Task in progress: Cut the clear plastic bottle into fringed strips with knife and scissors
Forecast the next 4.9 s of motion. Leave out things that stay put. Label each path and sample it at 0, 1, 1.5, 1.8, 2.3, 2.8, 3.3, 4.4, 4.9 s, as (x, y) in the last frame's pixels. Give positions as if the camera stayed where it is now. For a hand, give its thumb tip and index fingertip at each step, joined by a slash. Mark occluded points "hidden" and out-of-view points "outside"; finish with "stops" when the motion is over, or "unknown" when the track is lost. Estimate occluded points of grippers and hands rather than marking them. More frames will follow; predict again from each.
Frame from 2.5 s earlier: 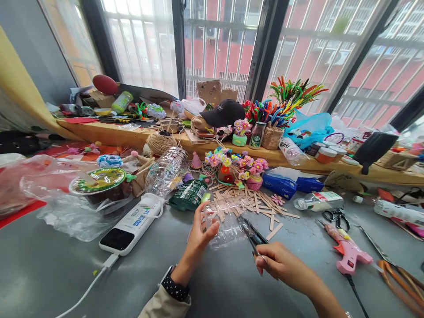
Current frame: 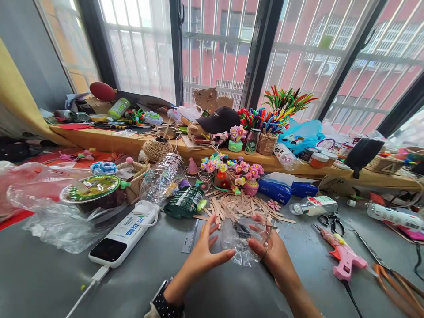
clear plastic bottle, cut open: (240, 239) (238, 237) (228, 225) (227, 224) (226, 223) (229, 224) (232, 227) (239, 234) (239, 234)
small metal scissors: (266, 235) (264, 238) (263, 237) (265, 238) (238, 254) (238, 254) (241, 248) (247, 250) (247, 252)
left hand: (231, 247)/(216, 213) (228, 238)/(219, 207) (221, 224)/(204, 205) (222, 229)/(206, 206) (222, 233)/(208, 205) (224, 236)/(210, 204) (227, 241)/(216, 206) (231, 251)/(223, 212) (229, 251)/(224, 213)
right hand: (249, 236)/(254, 215) (245, 247)/(248, 214) (248, 240)/(252, 248) (247, 241)/(248, 242) (243, 268)/(233, 301) (236, 263)/(230, 288) (239, 257)/(234, 281) (244, 260)/(246, 285) (245, 264)/(250, 289)

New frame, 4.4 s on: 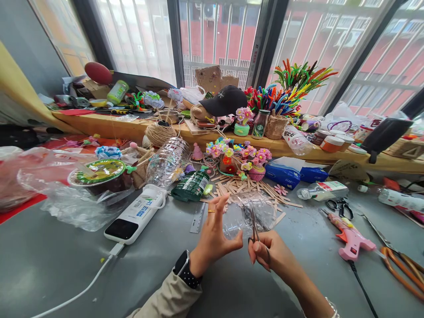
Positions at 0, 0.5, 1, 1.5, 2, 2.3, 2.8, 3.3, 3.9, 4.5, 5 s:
right hand: (252, 242)/(253, 264) (254, 246)/(257, 268) (249, 243)/(258, 267) (249, 243)/(255, 264) (249, 243)/(253, 264) (247, 241)/(252, 262) (248, 242)/(256, 261) (256, 250)/(257, 267) (254, 245)/(253, 263) stops

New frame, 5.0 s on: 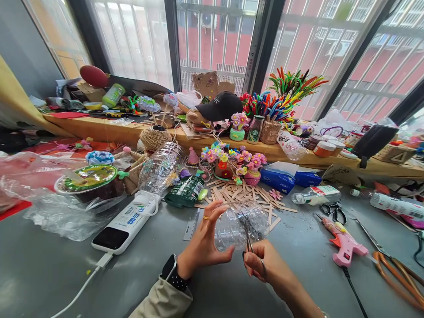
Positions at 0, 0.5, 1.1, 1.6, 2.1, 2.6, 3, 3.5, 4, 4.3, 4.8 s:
small metal scissors: (248, 241) (247, 245) (241, 247) (241, 247) (242, 244) (242, 243) (242, 250) (244, 245) (245, 244) stops
left hand: (231, 247)/(228, 209) (236, 254)/(222, 200) (233, 246)/(223, 203) (232, 240)/(226, 205) (232, 240)/(226, 205) (233, 238)/(226, 204) (232, 246)/(222, 206) (234, 243)/(229, 206) (235, 241)/(227, 205) (234, 239)/(226, 204) (237, 241)/(229, 204)
right hand: (245, 254)/(251, 276) (237, 254)/(248, 276) (227, 259)/(242, 276) (229, 260)/(242, 274) (228, 254)/(245, 270) (229, 250)/(246, 271) (225, 266)/(245, 272) (232, 254)/(241, 280) (232, 259)/(246, 275) (242, 260)/(244, 274) (234, 254)/(252, 273)

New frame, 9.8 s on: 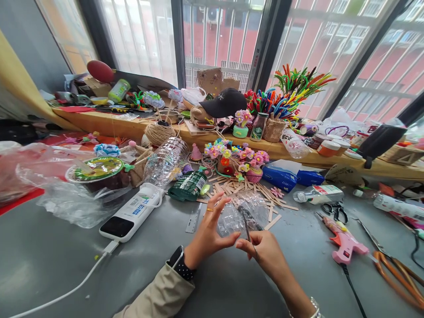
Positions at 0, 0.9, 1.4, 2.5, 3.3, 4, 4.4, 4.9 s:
clear plastic bottle, cut open: (241, 216) (237, 213) (234, 209) (224, 223) (222, 223) (232, 219) (244, 223) (244, 224)
small metal scissors: (248, 233) (250, 242) (275, 222) (275, 216) (276, 259) (275, 215) (270, 218) (267, 221)
left hand: (238, 233)/(232, 200) (228, 225)/(221, 194) (231, 220)/(219, 193) (253, 221)/(243, 183) (297, 276)/(279, 273) (232, 206)/(233, 212) (238, 219)/(235, 209) (239, 227)/(241, 215)
right hand: (233, 238)/(252, 256) (236, 261)/(254, 270) (256, 220)/(263, 236) (259, 218)/(263, 236) (275, 300)/(262, 282) (259, 222)/(259, 233) (255, 223)/(256, 231) (252, 227)/(250, 234)

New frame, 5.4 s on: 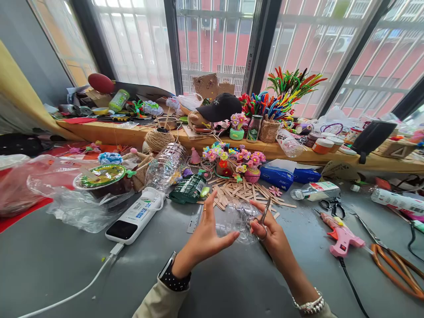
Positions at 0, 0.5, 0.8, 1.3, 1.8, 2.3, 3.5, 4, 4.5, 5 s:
clear plastic bottle, cut open: (235, 223) (236, 221) (231, 215) (231, 213) (235, 215) stops
small metal scissors: (264, 216) (263, 217) (268, 218) (240, 238) (245, 231) stops
left hand: (235, 232)/(220, 193) (231, 230)/(225, 194) (226, 221)/(218, 191) (223, 219)/(217, 191) (225, 222)/(226, 196) (226, 225)/(228, 199) (225, 224)/(224, 198) (226, 227)/(227, 201) stops
right hand: (251, 222)/(249, 231) (251, 222)/(249, 232) (252, 227)/(252, 237) (245, 251)/(236, 270) (244, 242)/(240, 260) (243, 241)/(241, 258) (238, 239)/(243, 258) (244, 242)/(242, 260) (244, 242)/(244, 261) (240, 241)/(244, 259)

